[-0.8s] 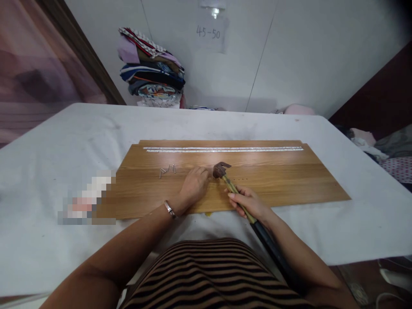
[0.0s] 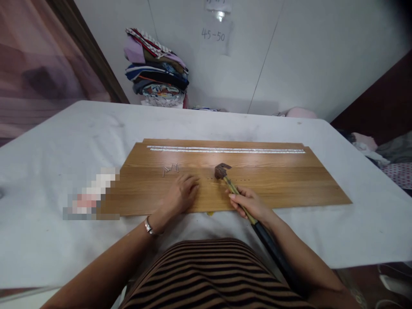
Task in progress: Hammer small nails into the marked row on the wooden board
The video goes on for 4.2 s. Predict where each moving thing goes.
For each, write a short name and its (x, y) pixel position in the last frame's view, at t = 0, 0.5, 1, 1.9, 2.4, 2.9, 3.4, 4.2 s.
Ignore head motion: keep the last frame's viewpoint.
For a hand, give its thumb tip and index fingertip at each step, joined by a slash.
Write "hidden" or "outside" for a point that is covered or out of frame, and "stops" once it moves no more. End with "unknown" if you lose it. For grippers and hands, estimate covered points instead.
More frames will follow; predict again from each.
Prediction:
left hand: (197, 186)/(200, 183) (196, 188)/(200, 188) (196, 188)/(199, 188) (162, 174)/(161, 178) (169, 184)/(173, 185) (170, 184)/(169, 188) (171, 183)/(172, 186) (177, 184)/(179, 183)

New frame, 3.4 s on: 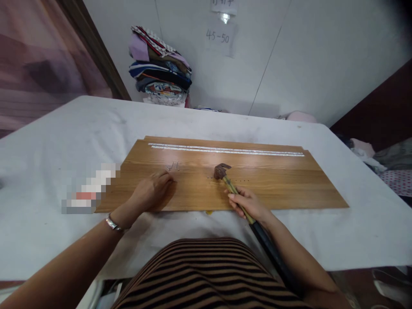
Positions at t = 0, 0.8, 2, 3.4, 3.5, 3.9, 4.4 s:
small metal nail: (174, 179) hidden hidden hidden (185, 183) (193, 181) (207, 185)
left hand: (171, 180)/(172, 184) (177, 182)/(179, 181) (185, 183)/(189, 181) (182, 182)/(183, 184) (182, 183)/(183, 186) (189, 185)/(191, 185) (205, 187)/(206, 189)

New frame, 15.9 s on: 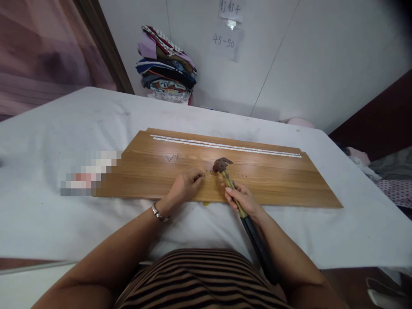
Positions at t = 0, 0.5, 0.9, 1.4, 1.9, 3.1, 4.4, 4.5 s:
left hand: (202, 177)/(203, 180) (201, 176)/(203, 179) (202, 176)/(203, 179) (202, 177)/(204, 179) (182, 164)/(183, 162) (199, 178)/(199, 180) (200, 178)/(195, 183) (200, 177)/(194, 184)

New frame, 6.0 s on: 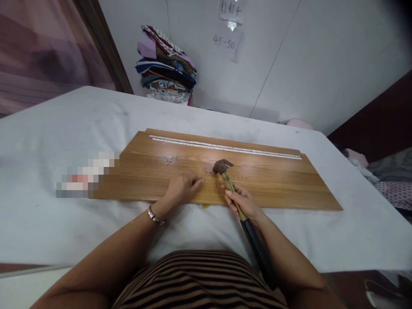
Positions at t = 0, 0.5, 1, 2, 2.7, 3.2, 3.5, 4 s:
left hand: (202, 180)/(196, 186) (198, 179)/(198, 181) (196, 177)/(200, 171) (200, 178)/(196, 184) (200, 179)/(195, 185) (198, 178)/(196, 183) stops

